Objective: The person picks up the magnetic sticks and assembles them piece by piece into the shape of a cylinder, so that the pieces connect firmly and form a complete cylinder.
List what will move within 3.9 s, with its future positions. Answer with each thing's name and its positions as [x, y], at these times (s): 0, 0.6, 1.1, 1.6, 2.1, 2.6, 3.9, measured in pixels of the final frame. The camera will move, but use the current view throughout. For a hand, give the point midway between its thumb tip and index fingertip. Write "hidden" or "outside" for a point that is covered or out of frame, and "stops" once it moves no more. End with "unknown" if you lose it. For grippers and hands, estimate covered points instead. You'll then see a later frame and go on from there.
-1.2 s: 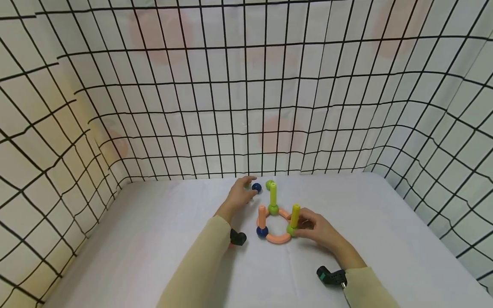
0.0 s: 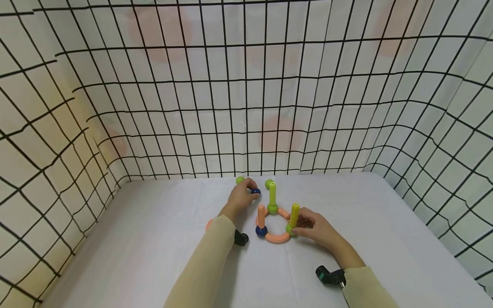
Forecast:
dark blue magnetic ball: [255, 191] [256, 183] [264, 174] [271, 176] stops
left hand: [261, 192] [262, 181] [268, 173] [275, 175] [277, 176] [278, 175] [264, 177]

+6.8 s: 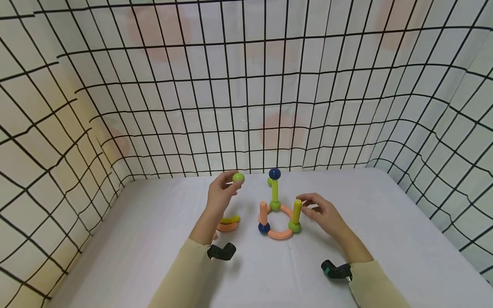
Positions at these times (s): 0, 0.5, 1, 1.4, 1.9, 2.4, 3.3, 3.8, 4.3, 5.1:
green magnetic ball: [239, 178] [253, 189] [255, 193] [256, 194] [257, 195] [257, 196] [261, 197] stops
left hand: [244, 176] [258, 187] [260, 190] [261, 192] stops
right hand: [302, 203] [302, 196] [278, 210] [269, 217] [267, 221] stops

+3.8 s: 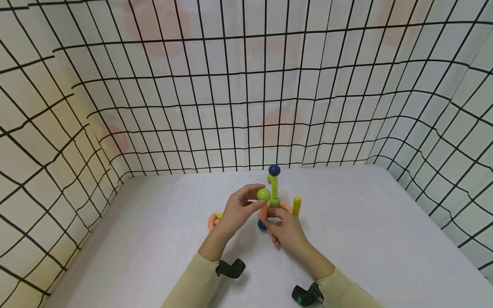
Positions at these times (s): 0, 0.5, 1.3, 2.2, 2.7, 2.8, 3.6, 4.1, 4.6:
left hand: [269, 193] [268, 194] [246, 198] [217, 215] stops

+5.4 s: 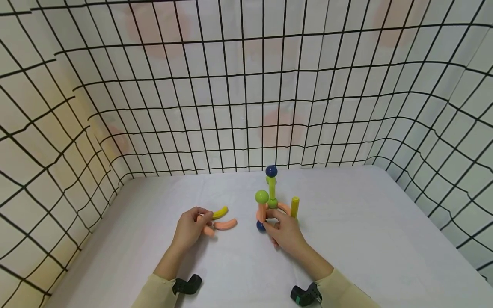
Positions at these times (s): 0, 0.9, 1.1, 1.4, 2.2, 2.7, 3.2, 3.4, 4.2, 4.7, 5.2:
curved orange magnetic stick: [206, 228] [230, 203] [234, 200] [240, 196] [253, 183] [258, 180] stops
left hand: [215, 214] [234, 197] [239, 193] [247, 186] [259, 177] [264, 173] [262, 175] [262, 175] [262, 178] [258, 181] [253, 193]
right hand: [265, 219] [264, 219] [264, 220] [264, 220] [264, 219] [264, 220] [264, 220] [264, 220] [264, 219] [265, 217] [284, 193]

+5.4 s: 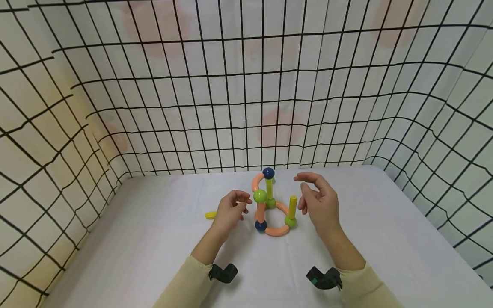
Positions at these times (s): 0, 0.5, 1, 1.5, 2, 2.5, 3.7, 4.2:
dark blue magnetic ball: [268, 173] [268, 173] [268, 173] [268, 173] [268, 173] [271, 173] [279, 178] [280, 178]
green magnetic ball: [260, 196] [260, 196] [260, 196] [260, 196] [261, 196] [257, 193] [248, 181] [248, 181]
curved orange magnetic stick: [257, 181] [257, 181] [257, 181] [257, 181] [257, 180] [258, 178] [263, 173] [264, 173]
magnetic ring base with three upright sticks: [274, 216] [274, 216] [274, 216] [274, 216] [274, 216] [272, 215] [263, 215] [263, 215]
left hand: [251, 199] [256, 211] [262, 219] [263, 223] [265, 223] [261, 220] [248, 206] [250, 206]
right hand: [303, 180] [307, 190] [293, 198] [278, 197] [274, 198] [276, 198] [281, 205] [284, 200]

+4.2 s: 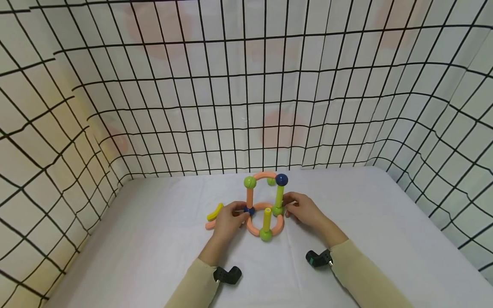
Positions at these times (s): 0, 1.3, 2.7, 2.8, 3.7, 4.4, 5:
green magnetic ball: [271, 181] [271, 181] [293, 193] [293, 195] [271, 202] stops
right hand: [286, 202] [273, 182] [296, 189] [296, 191] [273, 199] [271, 203] [271, 203]

